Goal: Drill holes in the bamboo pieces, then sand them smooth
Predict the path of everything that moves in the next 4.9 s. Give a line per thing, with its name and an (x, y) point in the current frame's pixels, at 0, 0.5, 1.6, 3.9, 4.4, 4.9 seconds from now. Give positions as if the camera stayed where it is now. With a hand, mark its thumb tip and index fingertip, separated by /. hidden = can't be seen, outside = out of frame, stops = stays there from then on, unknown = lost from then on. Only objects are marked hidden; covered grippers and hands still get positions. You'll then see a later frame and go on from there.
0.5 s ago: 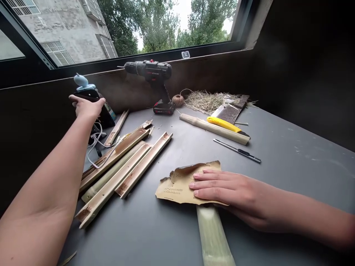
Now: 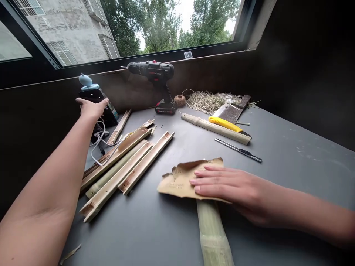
tan sandpaper sheet: (192, 181) (194, 181) (198, 206) (186, 173) (199, 178) (193, 184)
green bamboo tube with tapered cut end: (210, 222) (209, 205) (209, 221) (213, 218) (200, 214) (203, 216)
right hand: (223, 197)/(197, 194) (224, 209)/(197, 205) (231, 239)/(199, 221) (207, 192)/(186, 183) (218, 196)/(189, 185) (216, 211)/(185, 205)

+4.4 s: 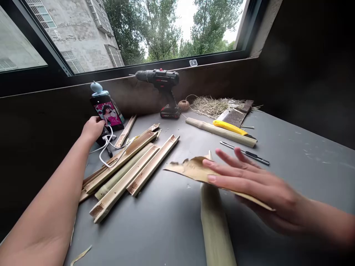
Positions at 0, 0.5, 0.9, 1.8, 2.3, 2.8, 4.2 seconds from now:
tan sandpaper sheet: (211, 177) (203, 184) (206, 213) (199, 231) (206, 227) (204, 208) (206, 163)
green bamboo tube with tapered cut end: (214, 213) (215, 216) (217, 222) (209, 217) (213, 199) (217, 196) (224, 201)
right hand: (230, 196)/(202, 184) (228, 212)/(197, 205) (230, 212)/(201, 206) (238, 263)/(205, 248) (231, 228)/(202, 219) (234, 216)/(203, 207) (230, 185)/(204, 181)

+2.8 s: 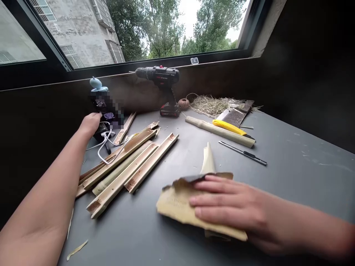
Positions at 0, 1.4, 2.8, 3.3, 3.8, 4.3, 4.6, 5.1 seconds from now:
tan sandpaper sheet: (200, 205) (203, 161) (203, 168) (199, 198) (203, 171) (205, 158) (205, 162) (205, 206)
green bamboo tube with tapered cut end: (212, 194) (219, 198) (214, 176) (215, 179) (214, 178) (224, 187) (222, 211) (221, 213)
right hand: (228, 213)/(199, 204) (226, 183)/(201, 178) (223, 181)/(200, 179) (225, 203)/(201, 199) (224, 190)/(201, 186) (225, 174)/(205, 169) (225, 182)/(204, 178) (237, 242)/(201, 228)

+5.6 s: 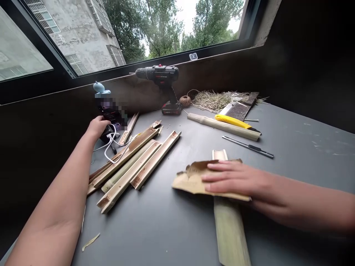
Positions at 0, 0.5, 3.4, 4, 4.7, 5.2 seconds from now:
tan sandpaper sheet: (209, 180) (210, 199) (196, 182) (189, 235) (199, 254) (216, 157)
green bamboo tube with tapered cut end: (227, 211) (223, 219) (203, 222) (207, 221) (217, 211) (224, 171)
right hand: (235, 197)/(205, 192) (240, 222)/(204, 208) (225, 215)/(194, 203) (229, 245)/(195, 227) outside (236, 170)/(211, 164)

